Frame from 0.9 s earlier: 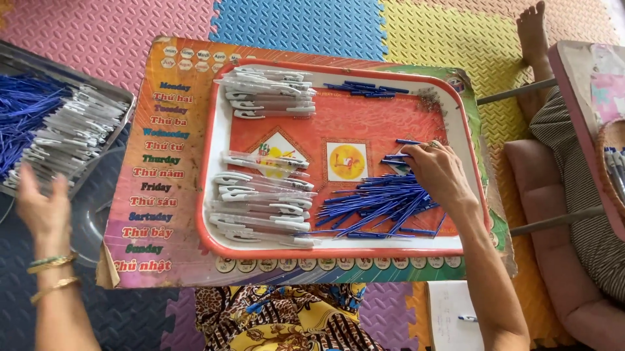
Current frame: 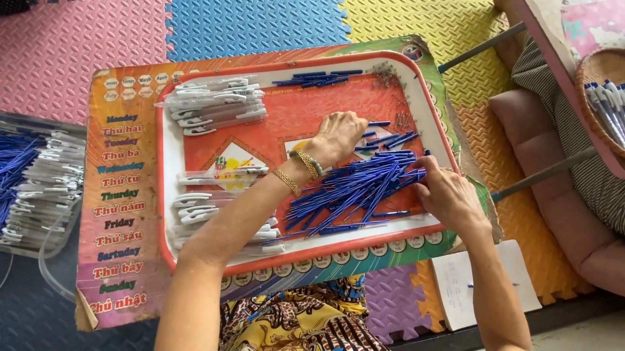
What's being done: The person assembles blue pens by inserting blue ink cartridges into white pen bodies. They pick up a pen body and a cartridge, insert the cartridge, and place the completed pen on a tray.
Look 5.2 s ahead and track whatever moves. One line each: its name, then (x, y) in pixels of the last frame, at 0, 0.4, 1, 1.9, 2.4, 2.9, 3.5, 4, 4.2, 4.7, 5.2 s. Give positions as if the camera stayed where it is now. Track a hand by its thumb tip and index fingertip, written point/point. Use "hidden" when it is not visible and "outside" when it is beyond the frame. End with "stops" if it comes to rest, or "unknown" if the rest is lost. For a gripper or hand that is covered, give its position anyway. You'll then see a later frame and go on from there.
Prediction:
blue ink cartridge: hidden hidden hidden (424, 111) (379, 120) (377, 120) (345, 130) (319, 136) (320, 134) (307, 135) hidden
white pen body: (225, 175) hidden hidden hidden hidden hidden hidden (249, 159) (252, 157) (251, 159) (247, 155)
left hand: (348, 144)/(352, 137) (313, 171)/(317, 159) (300, 128)/(304, 110) (330, 122)/(333, 119) (318, 136)/(325, 129) (313, 138)/(320, 131) (255, 168)/(253, 153) (251, 162)/(259, 151) (257, 160)/(266, 149) (258, 160)/(268, 145) (253, 161)/(263, 139)
right hand: (418, 187)/(419, 167) (429, 187)/(425, 164) (390, 167)/(367, 147) (408, 115)/(421, 108) (369, 122)/(380, 114) (369, 120)/(378, 114) (337, 133)/(345, 128) (311, 140)/(317, 133) (312, 137)/(319, 131) (287, 142)/(285, 139) (325, 165)/(311, 153)

